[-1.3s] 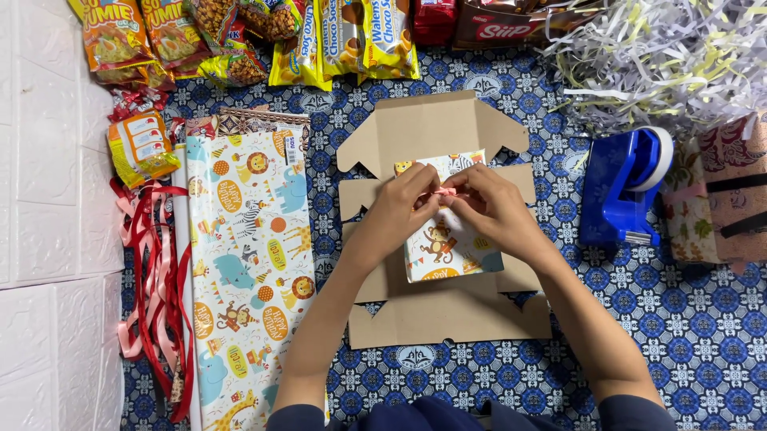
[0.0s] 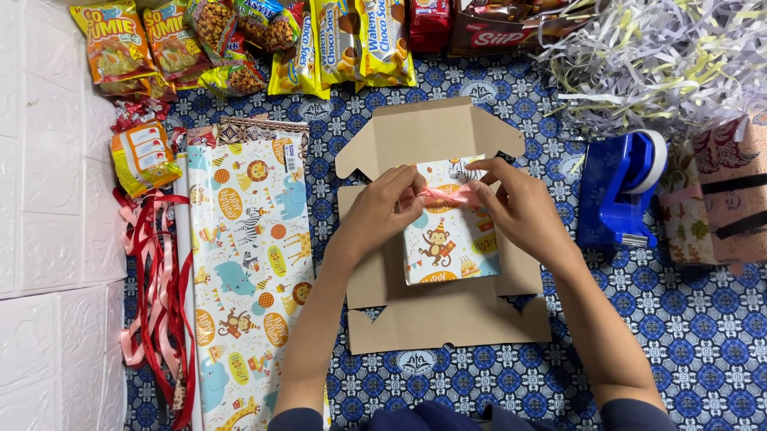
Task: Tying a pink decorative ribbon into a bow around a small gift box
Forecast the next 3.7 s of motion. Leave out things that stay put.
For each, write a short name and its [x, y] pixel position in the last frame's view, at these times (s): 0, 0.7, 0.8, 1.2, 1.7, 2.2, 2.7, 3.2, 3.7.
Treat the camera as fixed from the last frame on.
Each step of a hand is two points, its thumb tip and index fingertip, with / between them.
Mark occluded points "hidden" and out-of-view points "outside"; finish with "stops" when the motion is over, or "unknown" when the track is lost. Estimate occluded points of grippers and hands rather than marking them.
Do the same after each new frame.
gift box in animal-print paper: [448, 221] [448, 221] [448, 221] [448, 221] [448, 221] [448, 221] [446, 214] [438, 174] [440, 172]
left hand: [422, 199]/[417, 198] [423, 198]/[418, 192] [424, 197]/[418, 193] [421, 195]/[420, 188] [445, 217]/[425, 202] [401, 211]/[387, 185] [423, 202]/[398, 179] [410, 198]/[374, 140] [407, 195]/[384, 135]
right hand: [470, 186]/[467, 174] [462, 208]/[450, 202] [461, 216]/[451, 214] [450, 285]/[451, 288] [469, 219]/[478, 220] [492, 204]/[498, 208] [481, 209]/[490, 188] [478, 197]/[493, 159] [473, 198]/[489, 158]

